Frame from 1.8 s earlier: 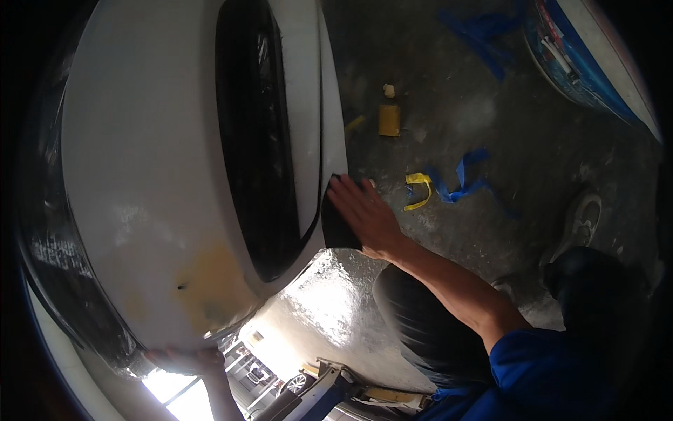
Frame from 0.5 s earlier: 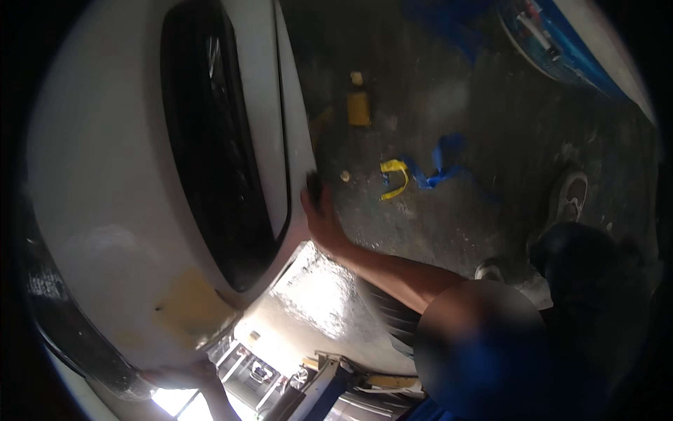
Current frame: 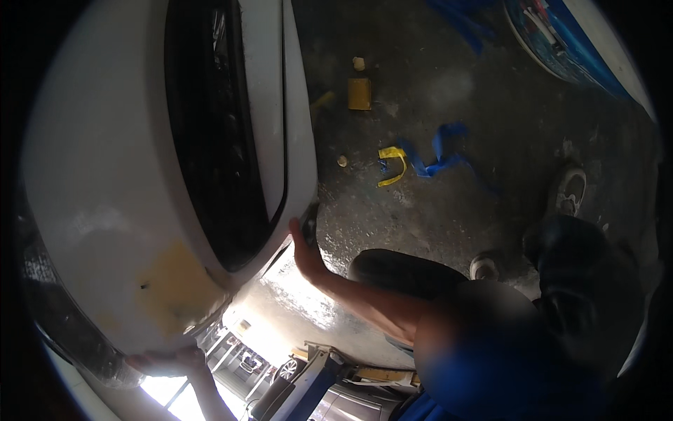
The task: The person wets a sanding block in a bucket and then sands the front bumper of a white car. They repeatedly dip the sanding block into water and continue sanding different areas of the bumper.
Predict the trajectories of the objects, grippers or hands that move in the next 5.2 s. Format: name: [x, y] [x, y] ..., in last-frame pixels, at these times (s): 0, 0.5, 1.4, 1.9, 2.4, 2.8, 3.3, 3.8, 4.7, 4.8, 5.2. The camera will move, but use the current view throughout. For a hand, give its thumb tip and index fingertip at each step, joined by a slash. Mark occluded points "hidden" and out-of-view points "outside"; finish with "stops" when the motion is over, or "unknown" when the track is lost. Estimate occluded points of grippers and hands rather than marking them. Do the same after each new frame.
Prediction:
black sandpaper sheet: [309, 223] [303, 162] [329, 199] [322, 107] [344, 79] hidden hidden hidden hidden hidden hidden
left hand: [171, 339]/[140, 348] [176, 346]/[141, 347] [181, 348]/[143, 346] [183, 348]/[144, 345] [180, 334]/[148, 328] [185, 317]/[153, 314] [198, 299]/[154, 303] [145, 278]/[104, 273] [147, 291]/[110, 286] [146, 296]/[110, 291] [150, 297]/[107, 295]
right hand: [292, 216]/[315, 201] [295, 165]/[321, 121] [342, 192]/[301, 178] [303, 120]/[311, 85] [333, 101]/[334, 93] unknown

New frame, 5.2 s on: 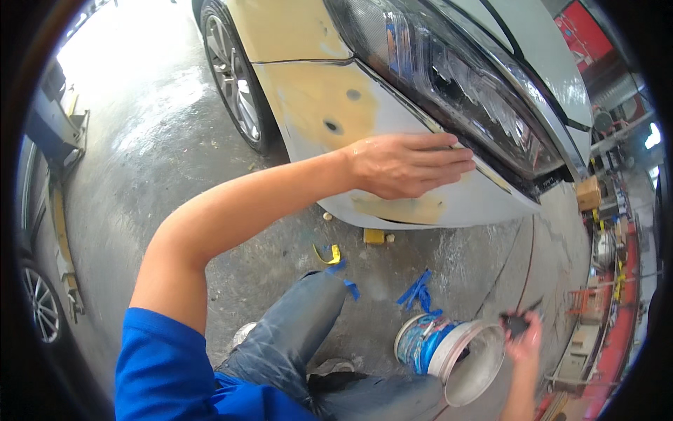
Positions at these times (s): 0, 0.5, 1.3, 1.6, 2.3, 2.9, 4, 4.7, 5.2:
black sandpaper sheet: [518, 321] [520, 176] [453, 298] [347, 193] [328, 181] [302, 148] [408, 291] [440, 405] [378, 406]
white and blue plastic bucket: [452, 356] [452, 356] [452, 356] [452, 356] [452, 356] [452, 356] [452, 356] [452, 356] [440, 363]
left hand: [419, 176]/[454, 169] [311, 139]/[345, 132] [322, 195]/[328, 202] [237, 220]/[245, 227] [189, 254]/[199, 255] [223, 217]/[235, 216] [120, 314]/[128, 303] [450, 405]/[432, 402] outside
right hand: [524, 312]/[518, 313] [540, 171]/[514, 154] [460, 305]/[458, 285] [346, 220]/[326, 194] [335, 196]/[317, 162] [320, 158]/[300, 122] [406, 304]/[408, 298] [452, 404]/[430, 391] [477, 330]/[467, 330]

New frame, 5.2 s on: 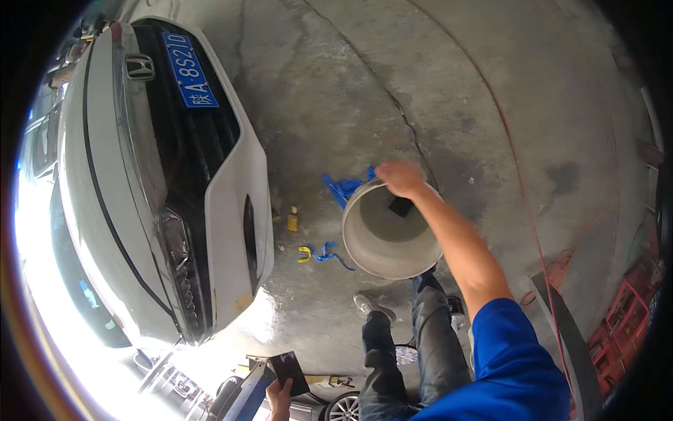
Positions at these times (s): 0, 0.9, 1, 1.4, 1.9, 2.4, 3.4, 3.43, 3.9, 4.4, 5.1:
black sandpaper sheet: [288, 374] [259, 395] [256, 397] [189, 316] [94, 52] outside [110, 3] [112, 3] hidden outside [162, 19]
white and blue plastic bucket: [392, 227] [393, 223] [392, 222] [451, 201] [416, 45] outside outside outside [149, 16] stops
left hand: [290, 383]/[290, 383] [281, 416]/[280, 416] [272, 408]/[270, 406] [190, 325]/[194, 323] [87, 61]/[95, 71] [105, 2]/[107, 10] [108, 3]/[112, 3] [110, 2]/[114, 3] unknown
right hand: [371, 178]/[375, 175] [377, 257]/[385, 262] [392, 238]/[404, 239] [462, 198]/[475, 209] [367, 25]/[384, 35] outside outside outside [143, 8]/[146, 6] outside [161, 19]/[163, 21]

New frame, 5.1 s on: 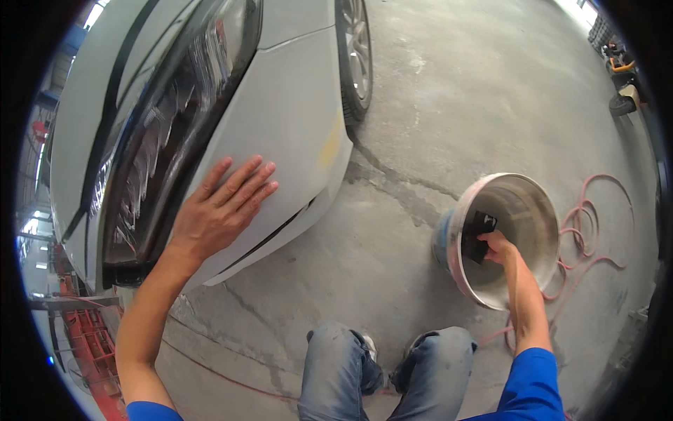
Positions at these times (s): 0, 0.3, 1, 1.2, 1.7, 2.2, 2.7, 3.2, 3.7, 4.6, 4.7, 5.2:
black sandpaper sheet: [480, 236] [478, 219] [443, 88] [468, 132] [442, 112] [376, 174] [308, 141] [332, 156] [300, 164] [316, 156] [303, 159] [331, 141]
left hand: [250, 202]/[275, 177] [259, 197]/[279, 163] [252, 203]/[266, 172] [239, 202]/[248, 171] [220, 217]/[234, 203] [199, 208]/[213, 192] [199, 217]/[211, 196] [201, 216]/[214, 196] [196, 221]/[207, 201] [191, 219]/[203, 200] [186, 223]/[197, 204] [184, 219]/[196, 200]
right hand: [479, 236]/[474, 232] [471, 229]/[468, 226] [456, 81]/[429, 86] [475, 118]/[461, 119] [429, 111]/[437, 112] [374, 171]/[371, 170] [297, 150]/[321, 131] [317, 150]/[332, 144] [291, 172]/[315, 147] [303, 169]/[334, 145] [294, 168]/[323, 134] [311, 144]/[337, 130]

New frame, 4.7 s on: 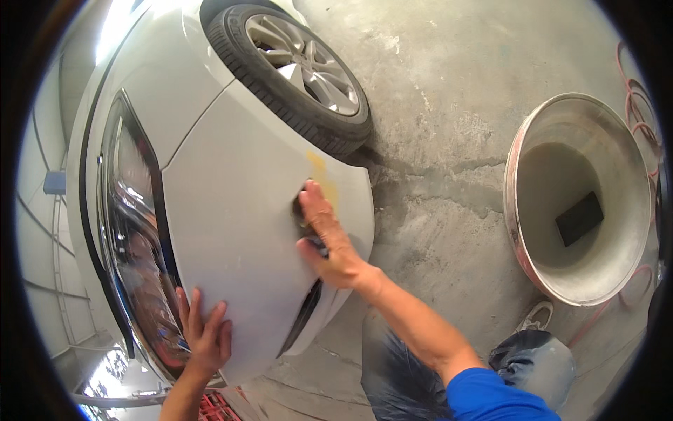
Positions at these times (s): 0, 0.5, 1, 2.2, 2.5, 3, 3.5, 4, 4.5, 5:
black sandpaper sheet: [308, 221] [336, 182] [315, 196] [299, 258] [308, 253] [334, 209] [301, 250] [293, 206] [330, 196] [264, 186]
right hand: [304, 234]/[316, 185] [314, 198]/[339, 167] [300, 208]/[322, 167] [313, 275]/[317, 229] [317, 270]/[323, 226] [308, 233]/[329, 185] [285, 269]/[312, 211] [289, 243]/[307, 185] [318, 212]/[328, 173] [262, 221]/[292, 158]

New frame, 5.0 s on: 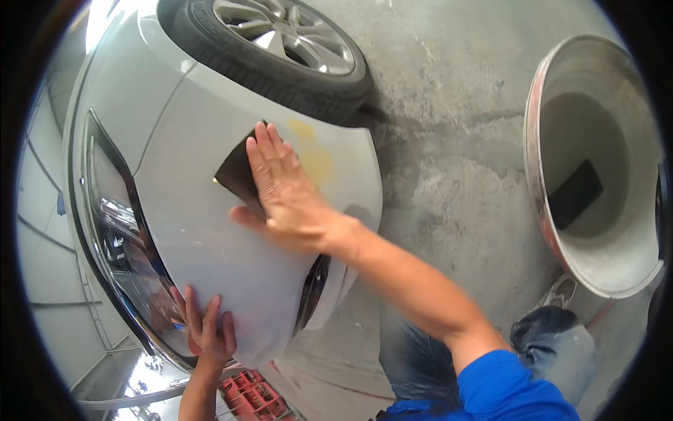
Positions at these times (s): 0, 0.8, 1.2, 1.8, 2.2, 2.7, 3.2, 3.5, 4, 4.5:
black sandpaper sheet: [245, 173] [283, 182] [300, 184] [248, 201] [272, 173] [438, 66] [575, 151] [551, 135] [595, 144] [367, 85]
left hand: [219, 316]/[214, 299] [217, 315]/[210, 297] [218, 312]/[209, 293] [217, 313]/[207, 294] [219, 315]/[210, 297] [233, 295]/[221, 275] [226, 294]/[214, 273] [221, 308]/[207, 287] [235, 295]/[217, 273] [341, 183]/[317, 130]
right hand: [248, 210]/[272, 137] [270, 221]/[289, 153] [281, 224]/[293, 164] [269, 223]/[273, 164] [272, 203]/[279, 144] [433, 67]/[426, 79] [572, 150]/[565, 146] [556, 159]/[556, 160] [579, 113]/[572, 127] [370, 74]/[354, 87]

